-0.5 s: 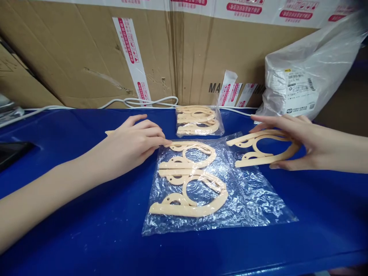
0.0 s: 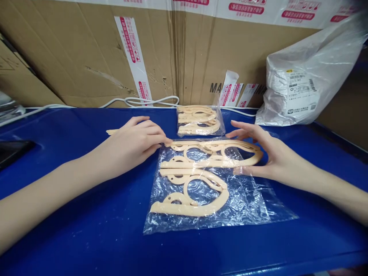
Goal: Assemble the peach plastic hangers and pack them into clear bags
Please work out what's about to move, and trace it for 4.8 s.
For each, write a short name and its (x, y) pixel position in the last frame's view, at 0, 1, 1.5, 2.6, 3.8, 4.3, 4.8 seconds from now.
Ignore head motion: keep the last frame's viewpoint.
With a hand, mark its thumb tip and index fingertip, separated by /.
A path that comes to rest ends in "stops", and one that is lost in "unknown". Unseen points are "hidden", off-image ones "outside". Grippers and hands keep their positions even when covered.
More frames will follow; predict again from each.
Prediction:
peach folding plastic hanger: (230, 153) (193, 153) (189, 153) stops
clear plastic bag with hangers: (214, 182) (213, 181) (210, 180) (210, 179) stops
left hand: (161, 143)/(172, 147) (164, 142)/(168, 144) (164, 140)/(165, 145) (167, 142)/(167, 144) (154, 143)/(159, 123) (168, 139)/(173, 141) (152, 132)/(160, 125)
right hand: (234, 171)/(230, 124) (212, 166)/(216, 135) (214, 160)/(211, 136) (212, 163)/(211, 138) (213, 160)/(213, 140) stops

